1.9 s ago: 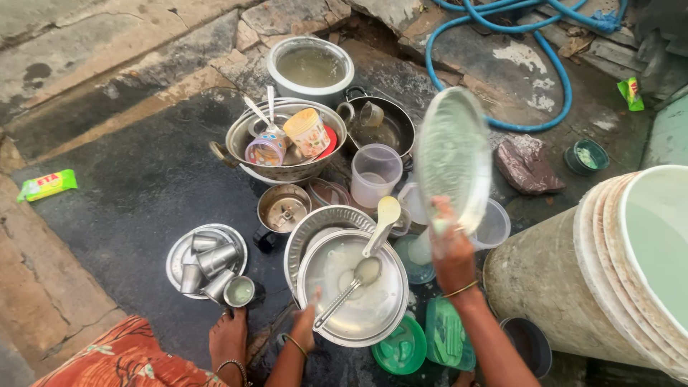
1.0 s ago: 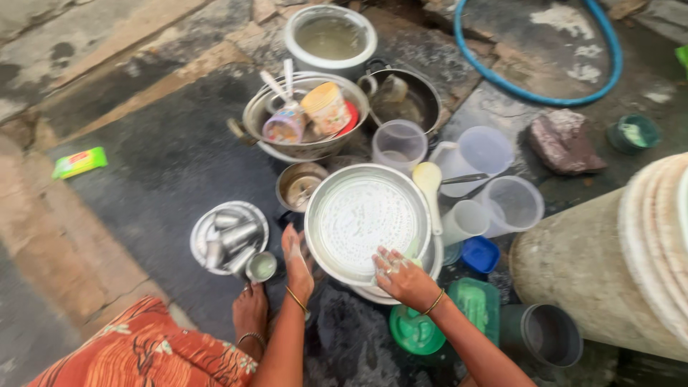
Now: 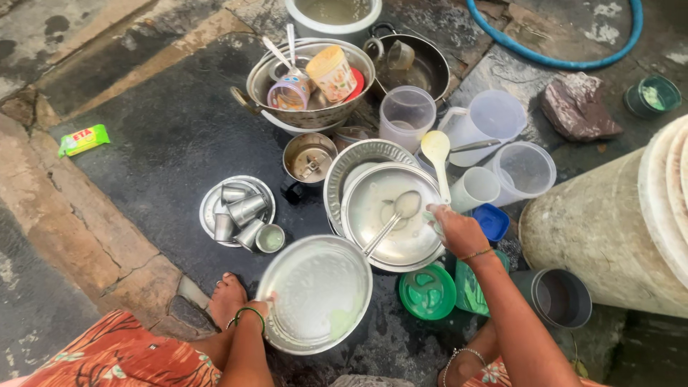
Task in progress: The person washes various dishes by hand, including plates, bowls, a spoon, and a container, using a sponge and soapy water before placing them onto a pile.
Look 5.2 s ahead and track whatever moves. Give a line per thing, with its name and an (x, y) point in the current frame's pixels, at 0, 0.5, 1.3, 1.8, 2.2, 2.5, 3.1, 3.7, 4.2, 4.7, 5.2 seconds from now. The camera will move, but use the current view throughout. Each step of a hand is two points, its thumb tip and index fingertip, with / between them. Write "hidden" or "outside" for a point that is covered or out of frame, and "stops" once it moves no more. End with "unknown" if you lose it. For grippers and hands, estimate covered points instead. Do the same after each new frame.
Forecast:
flat steel plate: (315, 295) (300, 283) (298, 295) stops
round steel lid: (393, 216) (393, 216) (393, 216) (387, 217) (371, 213) (337, 177) (368, 193) (365, 201) (387, 207) (397, 223) (408, 234)
green sponge: (433, 221) (464, 258) (468, 262) (474, 239) (458, 212) (440, 198) (324, 227) (327, 224) (330, 222) (345, 223) (349, 212)
left hand: (282, 291)/(267, 310) (272, 279)/(241, 278) (349, 239)/(320, 220) (356, 243)/(333, 240) (335, 220)/(332, 224) (315, 188)/(312, 185) (299, 205)/(309, 196) (301, 202)/(314, 199) (314, 205)/(330, 207) (328, 209)/(342, 210) (334, 213)/(346, 213)
right hand: (434, 224)/(431, 210) (464, 264)/(466, 251) (460, 290)/(456, 259) (480, 245)/(479, 229) (477, 207)/(467, 194) (451, 195)/(450, 180) (335, 230)/(331, 196) (334, 231)/(331, 200) (344, 230)/(352, 189) (351, 226)/(362, 189) (366, 212)/(377, 176)

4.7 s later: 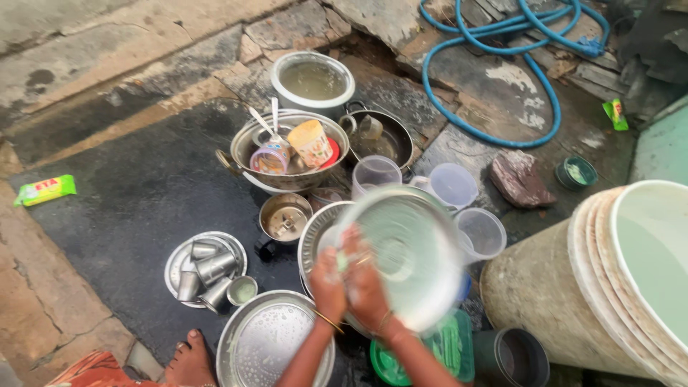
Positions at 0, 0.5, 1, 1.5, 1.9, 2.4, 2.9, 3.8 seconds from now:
round steel lid: (393, 259) (404, 268) (412, 301) (422, 288) (411, 288) (402, 283) (404, 273) (395, 261)
green sponge: (342, 261) (345, 251) (382, 271) (441, 217) (424, 230) (449, 217) (353, 246) (461, 231)
left hand: (326, 248)/(337, 250) (332, 252)/(341, 253) (379, 290)/(376, 271) (388, 289)/(384, 263) (385, 284)/(381, 266) (370, 259)/(374, 257) (328, 247)/(337, 244) (340, 247)/(341, 243)
right hand: (347, 264)/(358, 230) (361, 251)/(372, 219) (403, 245)/(407, 239) (437, 224)/(440, 219) (429, 232)/(430, 225) (448, 225)/(451, 210) (363, 254)/(371, 221) (452, 213)/(455, 209)

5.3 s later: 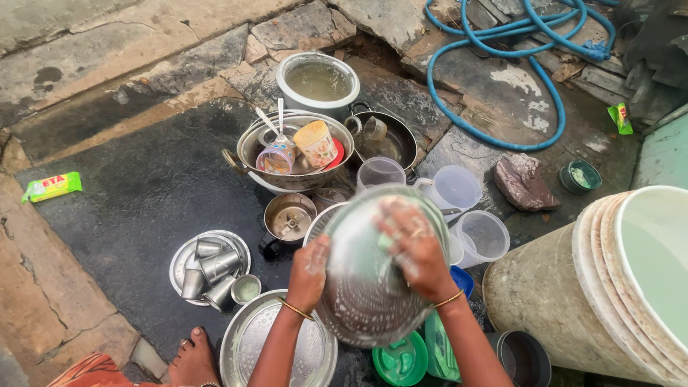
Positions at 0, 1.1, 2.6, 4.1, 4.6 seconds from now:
round steel lid: (382, 267) (375, 239) (401, 271) (398, 257) (352, 231)
green sponge: (386, 241) (403, 223) (450, 208) hidden (379, 252)
left hand: (317, 238)/(332, 247) (341, 248)/(346, 246) (371, 265)/(366, 271) (361, 263)/(357, 255) (299, 233)/(312, 235)
right hand: (391, 243)/(379, 217) (401, 233)/(411, 219) (445, 224)/(443, 210) (454, 217)/(446, 213) (367, 272)/(378, 247)

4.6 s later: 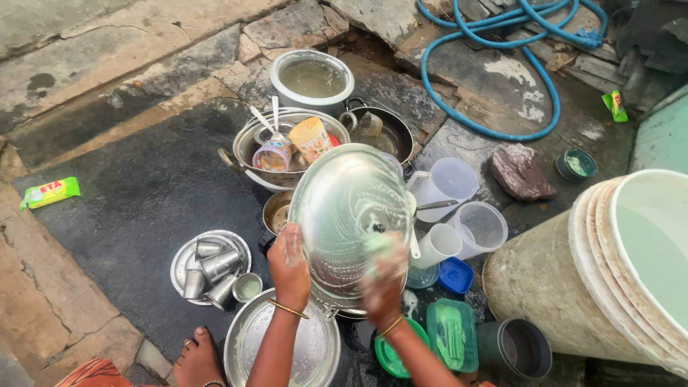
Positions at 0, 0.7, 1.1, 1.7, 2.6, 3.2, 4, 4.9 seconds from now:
round steel lid: (350, 226) (408, 263) (358, 271) (291, 352) stops
steel plate with fluted rim: (354, 244) (354, 244) (354, 244) (354, 244) (360, 234) (355, 235) (356, 239) (370, 238)
green sponge: (377, 245) (428, 227) (395, 242) (358, 276) (459, 301) (454, 312) (444, 305) (371, 248)
left hand: (297, 230)/(311, 231) (393, 283)/(380, 276) (359, 273)/(353, 278) (323, 265)/(320, 266) (327, 269)/(307, 252) (318, 264)/(302, 257) (319, 246)/(314, 254) (316, 239)/(312, 232)
right hand: (366, 266)/(376, 241) (444, 215)/(434, 218) (401, 265)/(395, 243) (363, 289)/(368, 268) (462, 311)/(461, 301) (454, 326)/(460, 316) (450, 317)/(441, 306) (404, 243)/(397, 231)

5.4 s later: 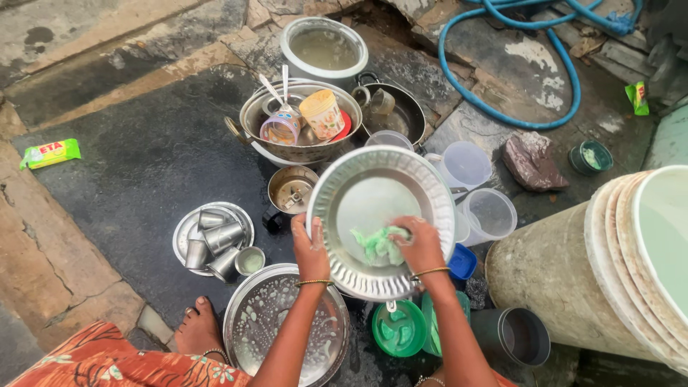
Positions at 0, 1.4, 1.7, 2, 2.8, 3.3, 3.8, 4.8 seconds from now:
steel plate with fluted rim: (381, 223) (361, 208) (385, 223) (398, 233) (386, 232) (402, 237) (371, 205) (373, 219)
green sponge: (380, 244) (367, 229) (408, 206) (359, 223) (343, 239) (368, 211) (328, 229) (334, 270)
left hand: (316, 218)/(312, 214) (314, 215)/(311, 216) (330, 220)/(326, 224) (333, 218)/(328, 218) (330, 217)/(327, 219) (342, 219)/(335, 217) (305, 217)/(305, 217) (313, 211)/(307, 209)
right hand: (394, 234)/(399, 213) (354, 253)/(386, 213) (380, 227)/(413, 192) (346, 258)/(367, 210) (338, 263)/(362, 215) (358, 245)/(381, 195) (339, 265)/(334, 235) (346, 294)/(335, 266)

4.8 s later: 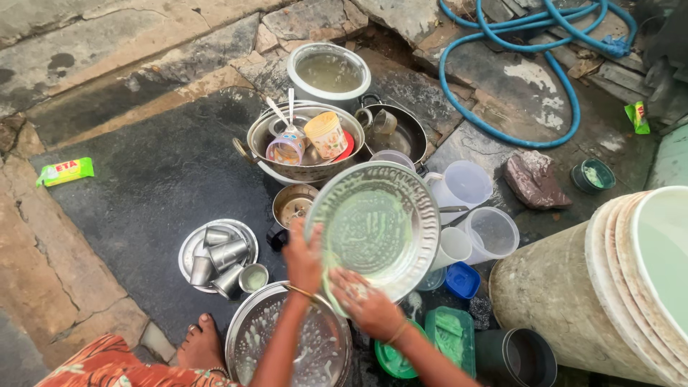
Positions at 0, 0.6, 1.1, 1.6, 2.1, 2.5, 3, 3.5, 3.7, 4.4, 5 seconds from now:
steel plate with fluted rim: (372, 234) (424, 297) (424, 299) (374, 237) (374, 238) (357, 221) (375, 233) (369, 233) (393, 246) (344, 225) (399, 257)
green sponge: (334, 285) (394, 247) (385, 252) (329, 263) (333, 261) (366, 253) (366, 251) (334, 264) (377, 227) (339, 277) (460, 209)
left hand: (314, 227)/(308, 224) (380, 278)/(374, 261) (373, 270)/(367, 247) (316, 238)/(305, 221) (319, 233)/(319, 228) (300, 229)/(295, 223) (319, 236)/(314, 225) (316, 232)/(313, 225) (329, 235)/(323, 229) (295, 232)/(291, 231) (355, 246)/(363, 246)
right hand: (346, 309)/(335, 281) (408, 246)/(413, 228) (403, 245)/(402, 226) (329, 294)/(346, 242) (332, 287)/(358, 235) (338, 287)/(377, 236) (349, 286)/(373, 236) (335, 293)/(350, 244) (357, 259)/(383, 215) (345, 293)/(346, 254) (446, 208)/(454, 198)

